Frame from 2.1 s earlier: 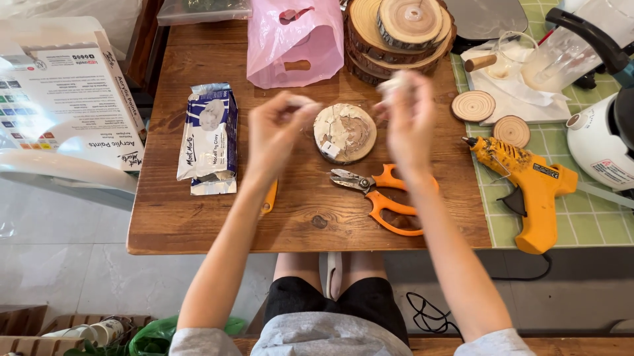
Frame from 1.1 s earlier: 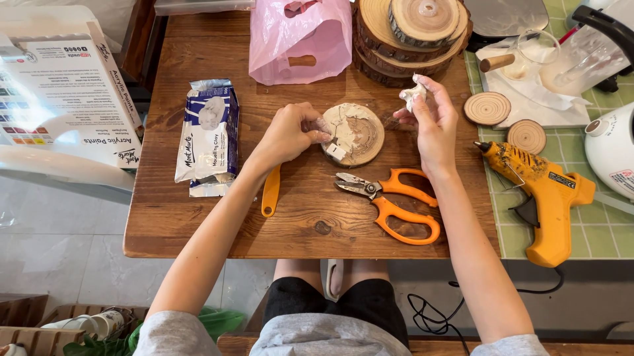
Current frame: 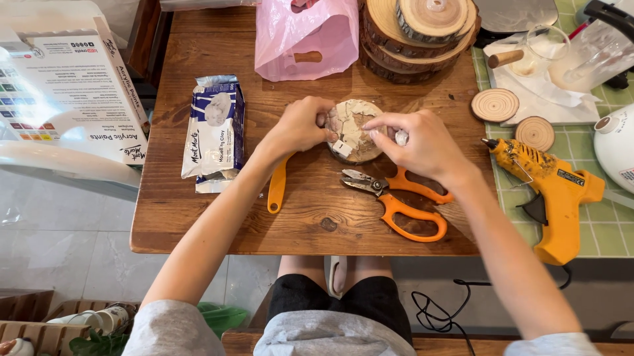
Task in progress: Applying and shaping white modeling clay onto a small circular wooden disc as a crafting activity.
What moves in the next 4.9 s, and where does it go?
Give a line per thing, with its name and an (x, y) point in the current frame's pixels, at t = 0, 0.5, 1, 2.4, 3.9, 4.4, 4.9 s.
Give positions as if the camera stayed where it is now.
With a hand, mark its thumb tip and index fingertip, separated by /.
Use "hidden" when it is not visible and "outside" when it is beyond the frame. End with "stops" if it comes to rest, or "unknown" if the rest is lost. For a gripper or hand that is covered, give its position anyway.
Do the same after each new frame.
left hand: (334, 142)/(330, 129) (333, 137)/(334, 128) (335, 135)/(326, 119) (337, 138)/(326, 125) (330, 140)/(324, 136) (310, 154)/(327, 141) (317, 163)/(331, 135)
right hand: (374, 138)/(365, 131) (377, 150)/(352, 121) (370, 155)/(342, 126) (368, 146)/(330, 137) (385, 143)/(348, 129) (382, 146)/(352, 137) (383, 148)/(353, 139)

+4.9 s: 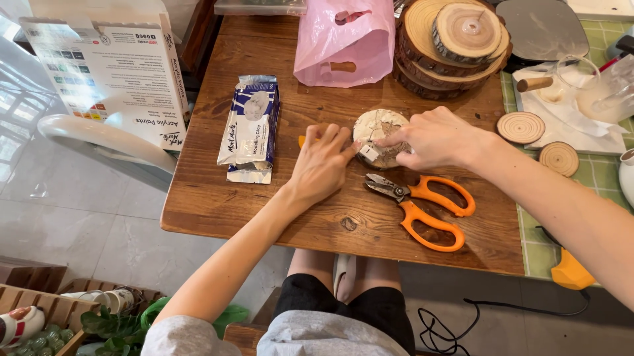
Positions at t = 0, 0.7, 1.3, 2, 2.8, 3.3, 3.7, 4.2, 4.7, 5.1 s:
left hand: (340, 166)/(356, 140) (337, 162)/(358, 139) (330, 151)/(352, 136) (331, 152)/(357, 143) (322, 163)/(352, 152) (321, 146)/(345, 142) (331, 143)/(357, 134) (333, 149)/(357, 136) (329, 144)/(352, 134) (334, 155)/(348, 151)
right hand: (406, 156)/(377, 146) (407, 156)/(378, 143) (396, 160)/(372, 142) (403, 163)/(373, 139) (413, 166)/(376, 143) (417, 162)/(376, 146) (415, 160)/(371, 145) (409, 163)/(383, 148) (410, 170)/(388, 152) (415, 164)/(393, 147)

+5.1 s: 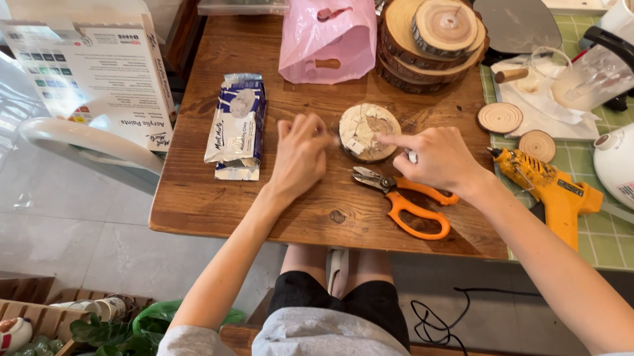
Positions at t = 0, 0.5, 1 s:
lump of white modeling clay: (412, 156) (417, 150) (388, 108)
left hand: (322, 150)/(336, 146) (321, 162)/(338, 141) (303, 136)/(317, 112)
right hand: (401, 156)/(380, 140) (416, 149)/(398, 131) (413, 119)/(420, 87)

